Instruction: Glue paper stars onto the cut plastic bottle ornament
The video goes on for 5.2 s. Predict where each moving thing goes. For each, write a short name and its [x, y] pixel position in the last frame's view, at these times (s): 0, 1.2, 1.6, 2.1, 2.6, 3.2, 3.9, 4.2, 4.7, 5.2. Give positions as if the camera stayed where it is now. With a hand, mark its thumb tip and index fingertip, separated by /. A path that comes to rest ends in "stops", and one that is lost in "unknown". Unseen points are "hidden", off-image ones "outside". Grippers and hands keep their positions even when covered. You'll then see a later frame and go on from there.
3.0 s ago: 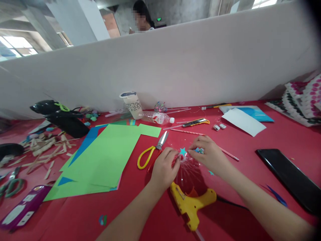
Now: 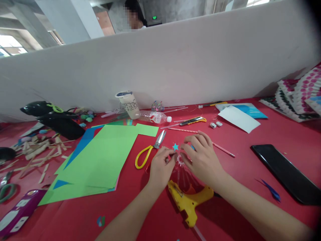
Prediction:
clear cut plastic bottle ornament: [181, 159] [181, 160] [182, 160] [181, 161] [182, 160] [182, 159] [180, 151] [179, 151] [182, 152] [182, 157]
blue paper star: [176, 147] [177, 148] [178, 150] [177, 151] [178, 149] [179, 149] [182, 145] [183, 145] [187, 153] [175, 150]
left hand: [175, 155]/[178, 157] [177, 157]/[179, 158] [178, 158]/[179, 160] [176, 158]/[178, 161] [178, 159]/[180, 157] [177, 158]/[181, 156] [174, 157]/[176, 151] [175, 154]/[175, 147] [172, 152]/[169, 148] [168, 160]/[168, 155]
right hand: [184, 151]/[182, 150] [181, 154]/[181, 156] [183, 153]/[184, 158] [181, 152]/[182, 157] [185, 155]/[183, 155] [186, 152]/[185, 154] [189, 148]/[188, 148] [189, 146]/[186, 144] [189, 143]/[187, 134] [188, 154]/[183, 140]

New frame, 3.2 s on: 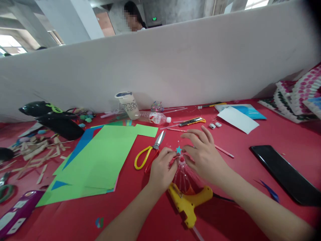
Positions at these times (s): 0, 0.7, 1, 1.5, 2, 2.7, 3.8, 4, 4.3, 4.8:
clear cut plastic bottle ornament: [182, 160] [179, 152] [178, 151] [181, 153] [181, 158] stops
blue paper star: [179, 150] [182, 146] [183, 146] [187, 153] [175, 150] [172, 152] stops
left hand: [177, 159]/[180, 157] [174, 157]/[175, 151] [175, 155]/[175, 148] [172, 153]/[168, 149] [168, 161]/[167, 155] [168, 153]/[170, 145] [164, 150]/[165, 144] [165, 151]/[167, 145] [165, 152]/[168, 147] [182, 166]/[184, 163]
right hand: [186, 153]/[184, 155] [189, 149]/[187, 149] [188, 147]/[186, 145] [188, 144]/[186, 135] [187, 155]/[182, 140] [191, 150]/[184, 138] [212, 153]/[210, 155] [207, 155]/[206, 156] [205, 156]/[203, 158] [189, 163]/[189, 167]

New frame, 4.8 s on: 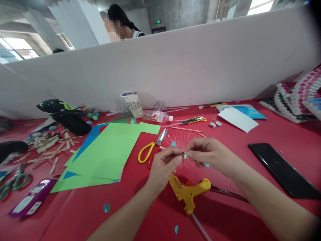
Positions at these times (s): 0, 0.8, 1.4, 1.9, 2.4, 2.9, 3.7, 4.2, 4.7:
yellow hot glue gun: [187, 192] [187, 192] [185, 194] [208, 192] [209, 192] [210, 192] [210, 192] [192, 193] [187, 184]
small light green paper star: [185, 155] [177, 150] [169, 159] [169, 159] [173, 164] [173, 164] [173, 164] [170, 159] [177, 165]
left hand: [182, 157]/[184, 155] [178, 150]/[176, 153] [168, 161]/[167, 161] [167, 162]/[166, 163] [172, 167]/[171, 169] [172, 167]/[172, 169] [171, 167]/[172, 169] [168, 161]/[167, 161] [176, 167]/[175, 170]
right hand: [189, 153]/[188, 157] [191, 160]/[191, 162] [198, 193]/[188, 190] [194, 196]/[200, 194] [195, 194]/[204, 199] [195, 194]/[204, 198] [194, 193]/[204, 198] [194, 197]/[193, 193] [194, 180]/[193, 183]

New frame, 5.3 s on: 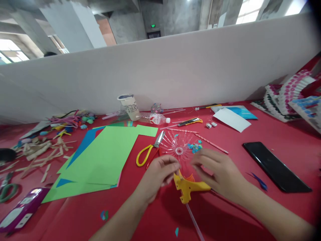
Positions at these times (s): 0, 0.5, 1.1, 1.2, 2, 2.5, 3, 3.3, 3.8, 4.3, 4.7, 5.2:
blue paper star: [176, 136] [173, 139] [169, 142] [171, 143] [176, 144] [177, 146] [177, 146] [177, 145] [178, 147] [176, 145] [174, 143] [170, 136]
small light green paper star: [180, 165] [185, 145] [187, 136] [183, 137] [181, 143] [181, 145] [181, 146] [181, 145] [180, 145] [178, 144] [177, 143] [173, 138]
left hand: [179, 164]/[178, 168] [170, 136]/[174, 135] [173, 146]/[171, 143] [173, 146]/[172, 143] [181, 148]/[178, 146] [180, 148]/[179, 146] [181, 148]/[179, 147] [181, 148]/[179, 146] [180, 150]/[179, 147] [180, 149]/[178, 146] [176, 146]/[176, 141] [170, 141]/[170, 134]
right hand: [196, 166]/[192, 168] [187, 145]/[187, 147] [189, 136]/[191, 138] [185, 137]/[186, 140] [184, 143]/[185, 145] [184, 145]/[185, 146] [185, 146]/[185, 147] [184, 145]/[185, 146] [181, 146]/[183, 149] [181, 142]/[185, 148] [189, 134]/[188, 138] [188, 135]/[187, 137]

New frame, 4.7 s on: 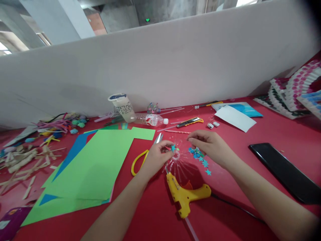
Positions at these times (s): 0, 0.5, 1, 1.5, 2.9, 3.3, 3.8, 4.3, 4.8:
blue paper star: [173, 148] [168, 140] stops
small light green paper star: [177, 149] [171, 143] [170, 143] [169, 144] hidden hidden hidden hidden hidden
dark green paper star: hidden hidden hidden hidden hidden hidden [203, 153] [192, 174] [191, 176]
left hand: [176, 152]/[175, 147] [169, 148]/[168, 138] [165, 148]/[167, 137] [159, 146]/[163, 135] [182, 178]/[189, 175] [184, 179]/[191, 177] [191, 179]/[195, 178] [192, 175]/[193, 178] [191, 176]/[191, 183]
right hand: [190, 140]/[189, 143] [189, 141]/[187, 142] [191, 140]/[188, 142] [191, 142]/[190, 146] [205, 155]/[206, 155] [208, 152]/[206, 154] [204, 156]/[203, 160] [198, 183]/[191, 179] [197, 179]/[196, 182]

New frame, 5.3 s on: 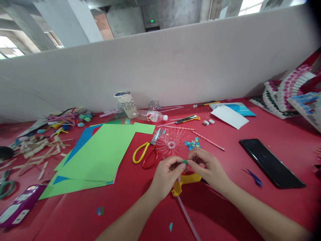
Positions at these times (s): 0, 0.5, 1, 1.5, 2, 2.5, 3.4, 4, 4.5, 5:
yellow hot glue gun: [179, 183] [179, 183] [179, 183] [179, 183] [177, 175] [195, 166] stops
dark green paper star: [185, 162] [186, 160] [181, 160] [180, 159] [160, 144] [166, 149] stops
left hand: [187, 164]/[186, 168] [184, 162]/[184, 168] [184, 163]/[182, 164] [180, 161]/[178, 162] [160, 147]/[160, 148] [166, 152]/[165, 155] stops
right hand: [189, 161]/[190, 166] [190, 163]/[189, 166] [190, 165]/[186, 165] [187, 166]/[186, 167] [188, 181]/[181, 175] [188, 171]/[193, 175] [187, 171]/[192, 175] [187, 170]/[194, 175] [187, 171]/[194, 175] [188, 170]/[192, 174]

